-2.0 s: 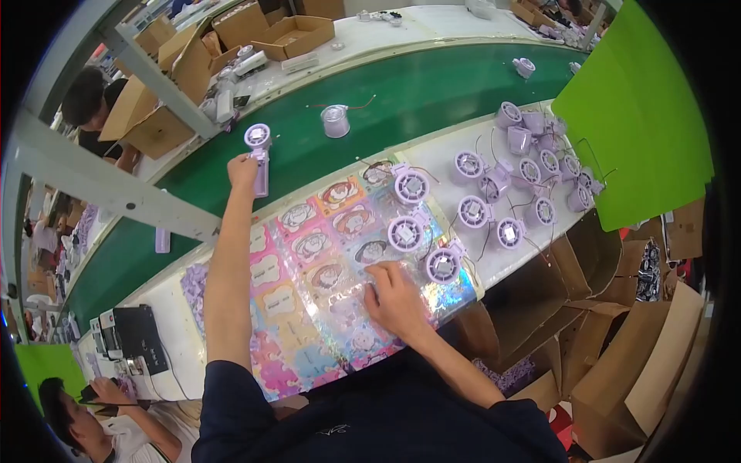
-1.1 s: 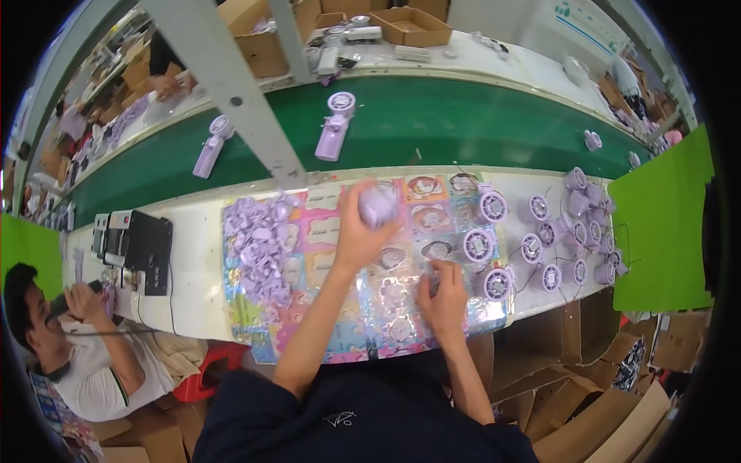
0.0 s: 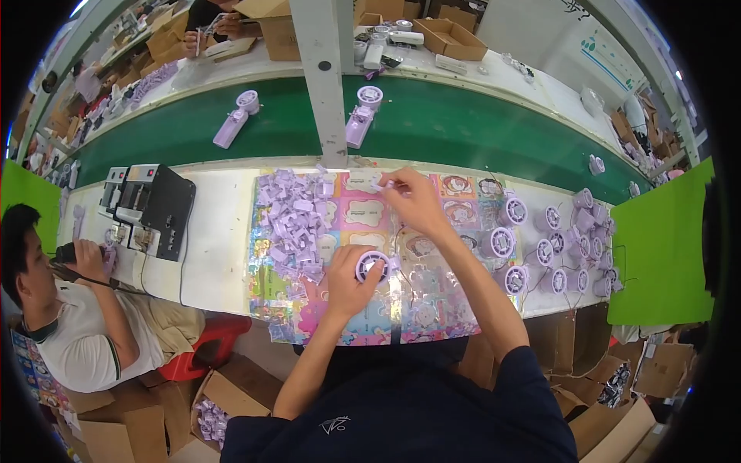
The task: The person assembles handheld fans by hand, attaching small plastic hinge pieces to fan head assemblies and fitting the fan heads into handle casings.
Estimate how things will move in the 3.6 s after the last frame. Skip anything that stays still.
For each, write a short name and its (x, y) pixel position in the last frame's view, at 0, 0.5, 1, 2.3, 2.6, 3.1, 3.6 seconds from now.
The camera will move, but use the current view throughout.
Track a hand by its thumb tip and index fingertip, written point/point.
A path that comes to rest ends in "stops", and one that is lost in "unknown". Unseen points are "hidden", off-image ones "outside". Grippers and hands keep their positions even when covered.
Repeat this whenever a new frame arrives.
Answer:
lilac fan head with wires: (372, 267) (370, 266) (370, 270) (453, 227) (463, 214) stops
small lilac hinge piece: (386, 185) (402, 262) (400, 266) (475, 214) (485, 212) (485, 212) hidden
left hand: (380, 263)/(372, 253) (380, 261)/(373, 251) (378, 263)/(372, 253) (451, 206)/(449, 210) (452, 188)/(447, 187) (423, 380)/(429, 369) (365, 345)/(365, 340)
right hand: (386, 190)/(384, 182) (411, 264)/(393, 242) (392, 261)/(390, 242) (447, 294)/(455, 274) (440, 298)/(443, 283) (468, 313)/(469, 309) (432, 365)/(435, 365)

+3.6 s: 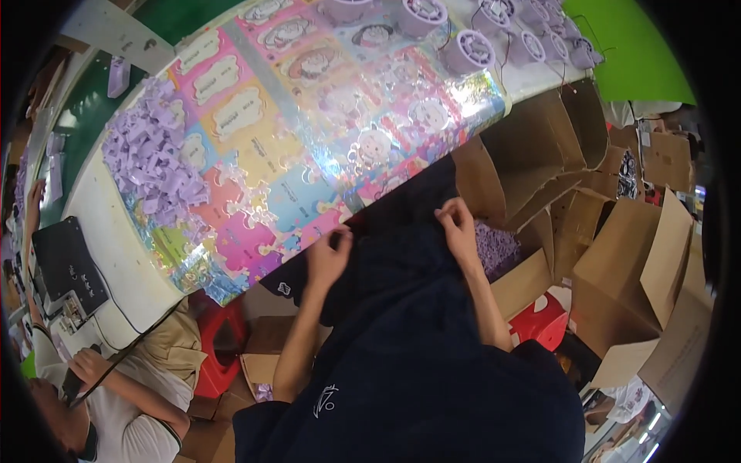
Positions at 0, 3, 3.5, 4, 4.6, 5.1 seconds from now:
right hand: (432, 213)/(435, 211) (405, 240)/(391, 227) (408, 237)/(393, 225) (411, 229)/(396, 217) (397, 205)/(382, 194) (364, 256)/(356, 247)

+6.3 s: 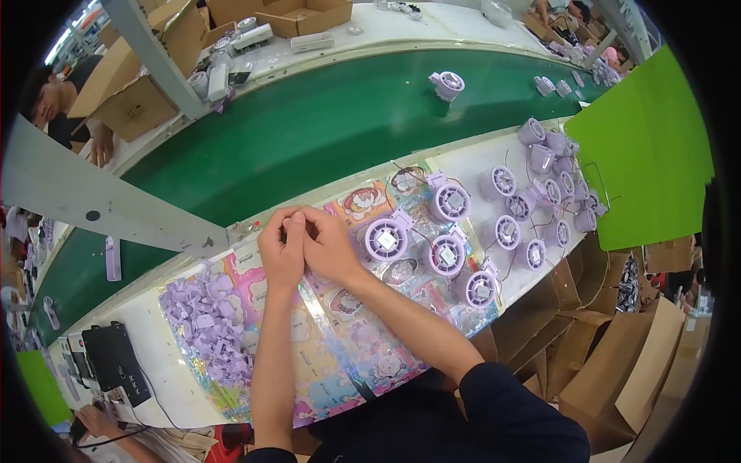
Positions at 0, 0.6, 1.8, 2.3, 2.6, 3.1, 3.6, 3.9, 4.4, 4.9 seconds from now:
right hand: (289, 225)/(284, 222) (290, 225)/(282, 220) (293, 223)/(286, 220) (293, 224)/(286, 221) (291, 224)/(286, 221) (291, 225)/(286, 223) (293, 225)/(287, 222) (293, 224)/(287, 220) (300, 218)/(296, 220) (278, 275)/(271, 258)

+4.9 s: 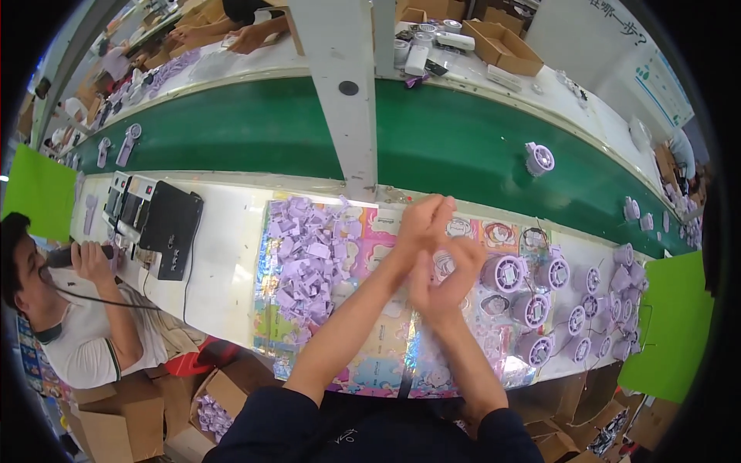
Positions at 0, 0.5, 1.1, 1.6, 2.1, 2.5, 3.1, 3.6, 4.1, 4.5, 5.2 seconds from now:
lilac fan head with wires: (538, 159) (538, 159) (538, 159) (524, 153) (504, 164) (413, 211) (419, 231) (420, 238) (410, 242) (412, 248) (413, 251)
small lilac hinge piece: hidden (334, 256) (448, 208) (456, 204) (464, 201) (470, 199) (434, 214) (438, 218) (426, 220) stops
left hand: (454, 208)/(450, 215) (458, 219)/(455, 219) (434, 197)/(436, 197) (519, 177)/(525, 139) (503, 168)/(500, 141) (414, 219)/(418, 192) (419, 247)/(418, 205) (419, 237)/(412, 203) (409, 226)/(410, 213) (409, 224)/(406, 222) (410, 222)/(410, 223)
right hand: (424, 251)/(434, 235) (335, 269)/(336, 249) (451, 208)/(458, 199) (414, 221)/(424, 203) (421, 221)/(429, 200) (467, 201)/(467, 192) (434, 211)/(434, 201) (435, 216)/(437, 206) (424, 224)/(424, 205) (421, 227)/(420, 208) (423, 227)/(420, 214)

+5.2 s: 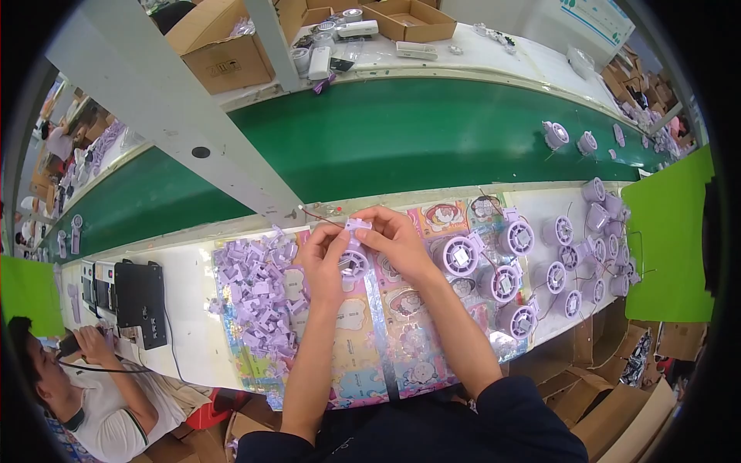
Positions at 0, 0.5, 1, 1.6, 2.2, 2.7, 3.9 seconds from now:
lilac fan head with wires: (351, 262) (351, 261) (350, 253) (343, 249) (347, 258) (344, 237) (364, 264)
small lilac hinge piece: (358, 228) (353, 232) (342, 222) (337, 220) (342, 232) (343, 221) (368, 256)
left hand: (343, 233)/(343, 233) (331, 227)/(333, 219) (300, 222)/(316, 221) (284, 226)/(303, 222) (279, 234)/(292, 214) (286, 226)/(306, 225) (323, 221)/(331, 229)
right hand: (356, 234)/(351, 221) (354, 235)/(350, 222) (361, 224)/(358, 218) (381, 206)/(378, 206) (397, 198)/(395, 194) (388, 197)/(382, 204) (362, 218)/(373, 241)

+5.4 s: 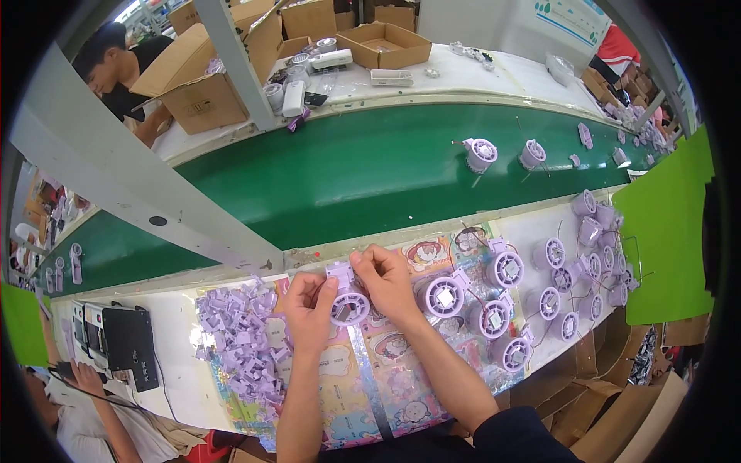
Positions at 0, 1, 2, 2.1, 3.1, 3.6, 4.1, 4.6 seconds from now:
lilac fan head with wires: (348, 307) (336, 302) (327, 297) (326, 296) (396, 245) (526, 233) stops
lilac fan head with wires: (480, 155) (480, 155) (480, 155) (480, 155) (480, 155) (480, 155) (471, 218) outside
small lilac hinge piece: (340, 274) (324, 272) (318, 267) (317, 264) (409, 221) hidden hidden hidden
left hand: (332, 280)/(325, 285) (307, 273)/(310, 283) (293, 267)/(278, 278) (294, 267)/(278, 276) (389, 232)/(389, 225) (525, 199)/(510, 194) (416, 189)/(419, 168) (359, 323)/(355, 317)
right hand: (351, 254)/(362, 275) (342, 264)/(346, 271) (336, 259)/(347, 273) (336, 259)/(348, 272) (390, 363)/(388, 356) (399, 355)/(396, 348) (399, 356)/(397, 352) (392, 346)/(391, 344)

